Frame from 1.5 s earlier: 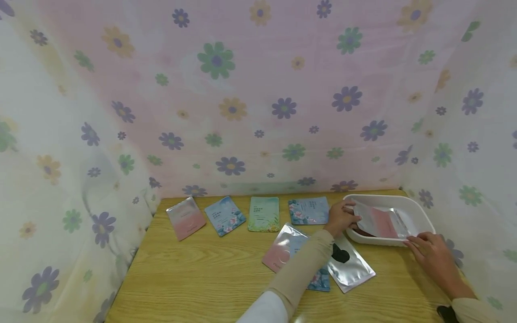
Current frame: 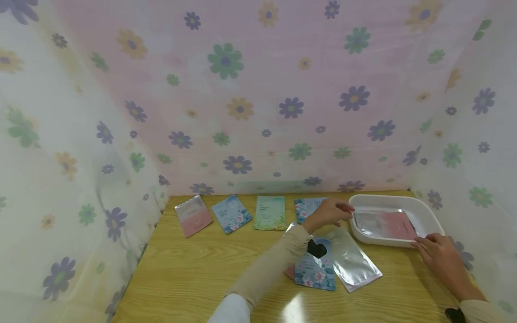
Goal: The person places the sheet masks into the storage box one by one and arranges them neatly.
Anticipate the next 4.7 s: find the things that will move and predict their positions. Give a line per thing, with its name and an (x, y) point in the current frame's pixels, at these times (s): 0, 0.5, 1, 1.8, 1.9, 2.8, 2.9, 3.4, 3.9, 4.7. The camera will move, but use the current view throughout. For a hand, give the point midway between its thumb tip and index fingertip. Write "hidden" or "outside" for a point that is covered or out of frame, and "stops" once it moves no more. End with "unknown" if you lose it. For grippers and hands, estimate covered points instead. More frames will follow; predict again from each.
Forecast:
blue floral sheet mask packet: (315, 265) (315, 265) (315, 265) (315, 265) (303, 267) (302, 269) (301, 269) (295, 270) (287, 268) (281, 258)
left hand: (360, 215) (331, 224) (310, 237) (299, 266) (299, 270) (300, 275) (300, 275) (296, 270) (288, 262) (285, 246)

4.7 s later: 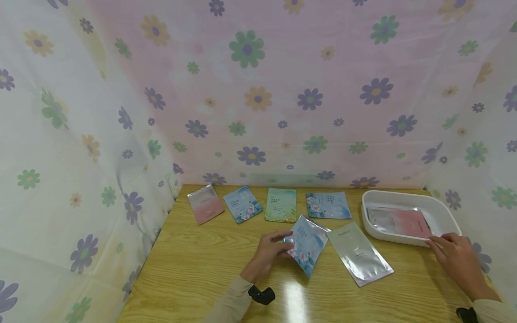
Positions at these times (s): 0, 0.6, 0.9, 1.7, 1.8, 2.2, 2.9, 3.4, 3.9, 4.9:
blue floral sheet mask packet: (305, 246) (301, 238) (303, 240) (322, 232) (326, 231) (341, 221) (371, 211) (385, 211) (384, 214) (399, 220)
left hand: (297, 239) (297, 232) (295, 229) (312, 219) (315, 217) (331, 208) (363, 198) (382, 194) (384, 198) (386, 214)

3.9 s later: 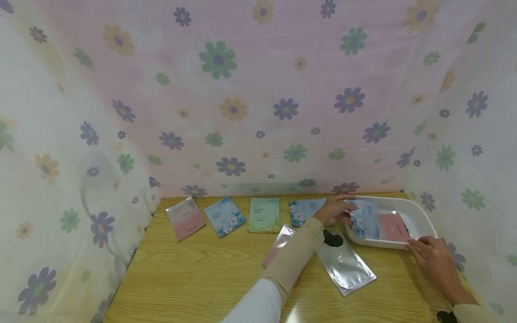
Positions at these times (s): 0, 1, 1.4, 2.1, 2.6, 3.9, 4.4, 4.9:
blue floral sheet mask packet: (364, 219) (379, 224) stops
pink and silver sheet mask packet: (279, 245) (279, 245) (279, 245) (279, 245) (279, 245) (279, 245) (279, 245) (289, 255)
left hand: (363, 203) (366, 219) (368, 219) (357, 217) (335, 226) (280, 246) (271, 257) (277, 264)

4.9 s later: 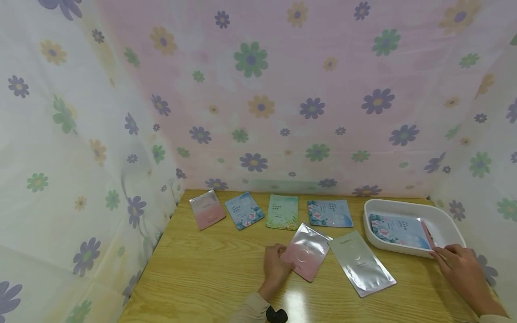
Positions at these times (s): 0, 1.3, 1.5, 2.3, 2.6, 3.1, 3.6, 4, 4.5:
pink and silver sheet mask packet: (307, 252) (307, 250) (306, 249) (307, 247) (307, 250) (315, 244) (328, 238) (345, 230) (367, 220)
left hand: (294, 260) (298, 253) (297, 251) (298, 244) (298, 246) (303, 240) (315, 231) (330, 221) (353, 211)

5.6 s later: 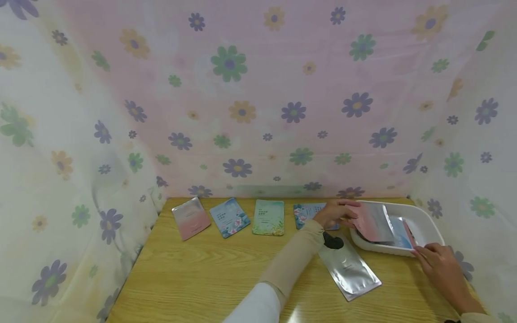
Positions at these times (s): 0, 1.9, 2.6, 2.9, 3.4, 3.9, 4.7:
pink and silver sheet mask packet: (372, 222) (388, 229) stops
left hand: (365, 212) (371, 224) (371, 217) (355, 215) (336, 225) (335, 236) (334, 251)

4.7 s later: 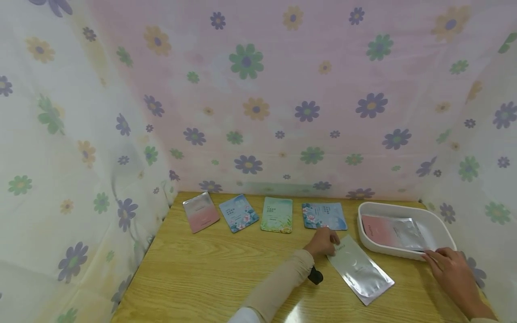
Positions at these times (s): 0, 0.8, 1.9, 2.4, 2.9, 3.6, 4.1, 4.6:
cream and silver sheet mask packet: (359, 268) (359, 272) (350, 267) (343, 247) (347, 231) (365, 219) (374, 214) (385, 216)
left hand: (342, 251) (345, 253) (332, 250) (324, 235) (327, 223) (342, 213) (351, 209) (364, 210)

